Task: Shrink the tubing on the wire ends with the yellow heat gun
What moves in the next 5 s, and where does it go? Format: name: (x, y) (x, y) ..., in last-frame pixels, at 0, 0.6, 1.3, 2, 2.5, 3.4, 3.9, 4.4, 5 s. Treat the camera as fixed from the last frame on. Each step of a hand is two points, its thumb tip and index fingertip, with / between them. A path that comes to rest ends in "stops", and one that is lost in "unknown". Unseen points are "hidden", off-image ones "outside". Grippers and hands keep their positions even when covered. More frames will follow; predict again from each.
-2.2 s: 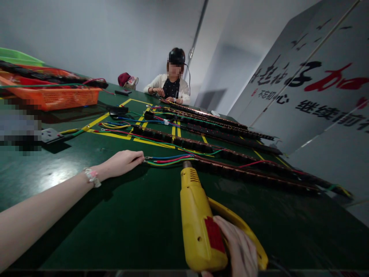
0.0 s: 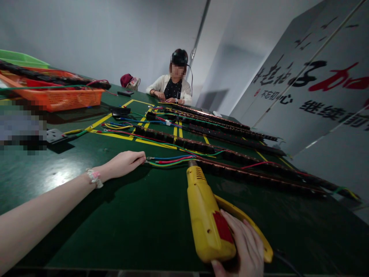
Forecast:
yellow heat gun: (208, 214) (206, 216) (160, 226) (168, 224) (200, 219) (193, 223) (159, 224) (150, 221) (192, 221)
right hand: (212, 258)/(223, 215) (241, 240)/(238, 229) (203, 240)/(197, 230) (207, 234)/(203, 224) (237, 236)/(233, 225) (232, 243)/(227, 232) (201, 240)/(195, 229) (191, 235)/(188, 223) (228, 235)/(224, 224)

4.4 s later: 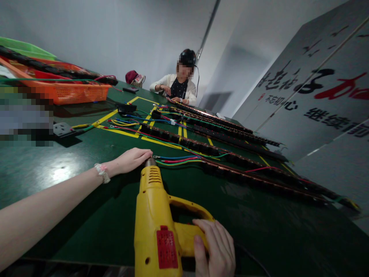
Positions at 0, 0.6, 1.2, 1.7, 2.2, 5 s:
yellow heat gun: (157, 220) (196, 221) (210, 215) (191, 219) (166, 225) hidden
bundle of colored wires: (175, 161) (174, 161) (175, 161) (175, 161) (175, 161) (183, 160)
left hand: (153, 153)/(149, 162) (153, 154)/(150, 164) (154, 156)/(150, 164) (154, 157)/(150, 165) (155, 156)/(150, 165) (161, 155)/(161, 157)
right hand: (198, 236)/(194, 224) (234, 238)/(228, 227) (249, 237)/(241, 226) unknown

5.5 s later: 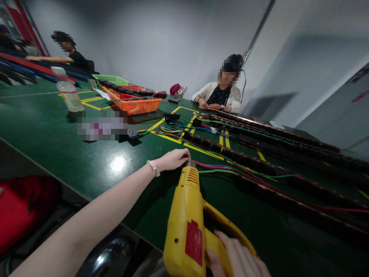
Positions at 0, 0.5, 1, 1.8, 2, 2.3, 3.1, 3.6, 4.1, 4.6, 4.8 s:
yellow heat gun: hidden (188, 220) (194, 221) (229, 230) (227, 233) (219, 232) (198, 231) (202, 229) (228, 232) (227, 231) (218, 229)
left hand: (188, 159)/(190, 160) (188, 160)/(193, 161) (191, 162)/(194, 164) (195, 171)/(193, 165) (195, 171)/(190, 168) (196, 171)/(191, 168) (189, 165)/(189, 167) (190, 167)/(190, 168) (197, 165)/(194, 167) stops

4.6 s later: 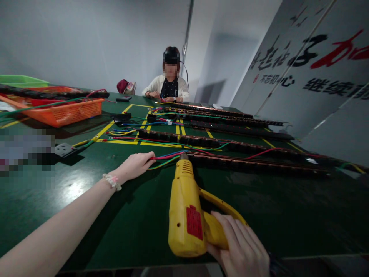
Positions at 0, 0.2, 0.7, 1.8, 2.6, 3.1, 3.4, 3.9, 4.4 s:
yellow heat gun: (188, 208) (179, 211) (152, 221) (183, 207) (187, 205) (177, 209) (162, 213) (140, 219) (154, 214)
left hand: (155, 160)/(153, 163) (155, 160)/(154, 162) (150, 164)/(155, 161) (155, 161)/(157, 160) (154, 160)/(149, 164) (151, 158)/(148, 164) (150, 156)/(149, 161) (144, 161)/(149, 159) (148, 155)/(148, 160)
right hand: (210, 237)/(214, 212) (200, 244)/(206, 216) (172, 262)/(183, 221) (203, 234)/(209, 210) (208, 234)/(212, 210) (198, 240)/(203, 212) (185, 247)/(191, 214) (161, 254)/(171, 216) (177, 245)/(183, 213)

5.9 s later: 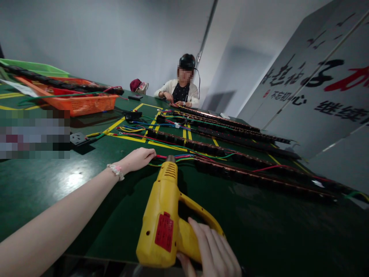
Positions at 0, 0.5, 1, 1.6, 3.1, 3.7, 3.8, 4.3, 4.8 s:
yellow heat gun: (163, 213) (145, 212) (159, 210) (184, 202) (163, 207) (186, 200) (186, 200) (178, 204) (154, 209)
right hand: (180, 253)/(191, 221) (160, 248)/(173, 215) (181, 241)/(187, 213) (201, 234)/(209, 211) (181, 236)/(189, 210) (202, 229)/(210, 210) (203, 228)/(209, 209) (194, 234)/(204, 212) (174, 254)/(181, 218)

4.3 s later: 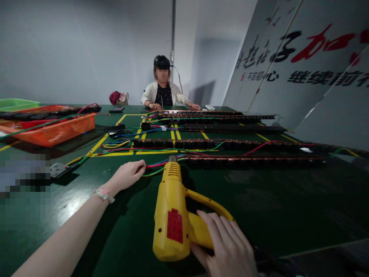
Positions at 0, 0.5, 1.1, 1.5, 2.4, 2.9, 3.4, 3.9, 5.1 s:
yellow heat gun: (173, 211) (145, 224) (146, 224) (160, 219) (181, 206) (157, 222) (142, 227) (162, 219) (184, 209)
bundle of colored wires: (160, 166) (164, 163) (165, 164) (168, 161) (162, 165) stops
right hand: (193, 239)/(200, 212) (171, 269)/(178, 225) (171, 266)/(178, 223) (182, 251)/(189, 216) (199, 234)/(207, 212) (180, 253)/(186, 223) (167, 263)/(174, 226) (184, 245)/(189, 217) (202, 238)/(215, 218)

